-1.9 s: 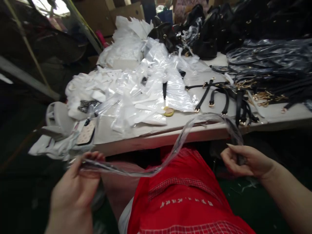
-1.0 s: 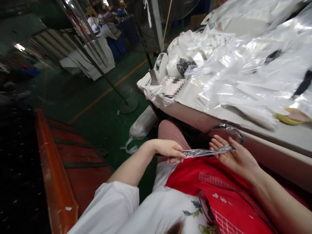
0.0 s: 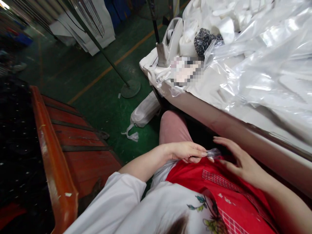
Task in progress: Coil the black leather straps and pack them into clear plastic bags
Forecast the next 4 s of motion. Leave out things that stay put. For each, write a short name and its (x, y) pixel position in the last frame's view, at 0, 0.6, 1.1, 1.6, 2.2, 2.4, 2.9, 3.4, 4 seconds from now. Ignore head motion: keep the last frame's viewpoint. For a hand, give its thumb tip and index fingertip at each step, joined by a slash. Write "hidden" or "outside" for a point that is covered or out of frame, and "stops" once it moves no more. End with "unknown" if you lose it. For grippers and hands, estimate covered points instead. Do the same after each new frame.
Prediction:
black strap in clear plastic sleeve: (213, 155) (217, 147) (233, 146) (217, 137) (233, 141) (230, 143) (232, 135) (222, 134) (199, 105)
left hand: (209, 155)/(214, 163) (222, 122)/(227, 121) (228, 147)/(220, 156) (221, 122)/(226, 130) (236, 136)/(224, 151) (236, 127)/(230, 150) (220, 136)/(214, 136) (213, 114)/(230, 135) (184, 90)/(198, 107)
right hand: (218, 158)/(216, 150) (203, 153)/(204, 165) (235, 150)/(231, 143) (208, 148)/(204, 155) (240, 136)/(232, 128) (225, 150)/(213, 137) (276, 148)/(260, 169) (207, 158)/(198, 158) (231, 146)/(217, 142)

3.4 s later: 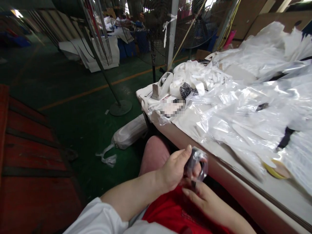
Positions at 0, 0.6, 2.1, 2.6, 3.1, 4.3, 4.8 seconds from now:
black strap in clear plastic sleeve: (197, 165) (181, 137) (184, 147) (195, 181) (174, 142) (198, 187) (213, 188)
left hand: (190, 147)/(203, 166) (170, 125)/(179, 139) (183, 146)/(183, 142) (195, 157)/(192, 187) (165, 124)/(175, 140) (209, 176)/(204, 193) (212, 176)/(212, 172)
right hand: (186, 190)/(178, 190) (206, 177)/(196, 173) unknown

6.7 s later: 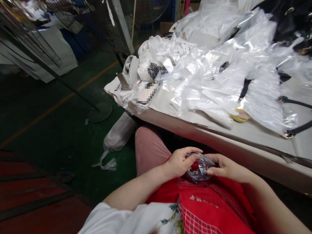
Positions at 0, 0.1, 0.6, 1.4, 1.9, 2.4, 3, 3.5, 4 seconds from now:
black strap in clear plastic sleeve: (198, 167) (199, 167) (197, 168) (196, 167) (196, 171) (195, 174) (200, 179) (196, 176) (195, 178)
small white plastic tie: hidden hidden hidden hidden (200, 169) (205, 168) (205, 163) (200, 156) (203, 155)
left hand: (200, 156)/(203, 153) (200, 155)/(203, 152) (198, 156)/(201, 159) (194, 156)/(198, 157) (196, 156)/(200, 160) (195, 159)/(200, 161) (204, 164)/(203, 168) (200, 160)/(196, 165) (202, 158)/(196, 167)
right hand: (206, 171)/(199, 167) (206, 170)/(199, 168) (199, 165)/(194, 169) (220, 105)/(214, 104) (206, 174)/(212, 180) (203, 168)/(208, 170) (203, 152)/(199, 157) (203, 153)/(204, 160) (203, 164)/(199, 159)

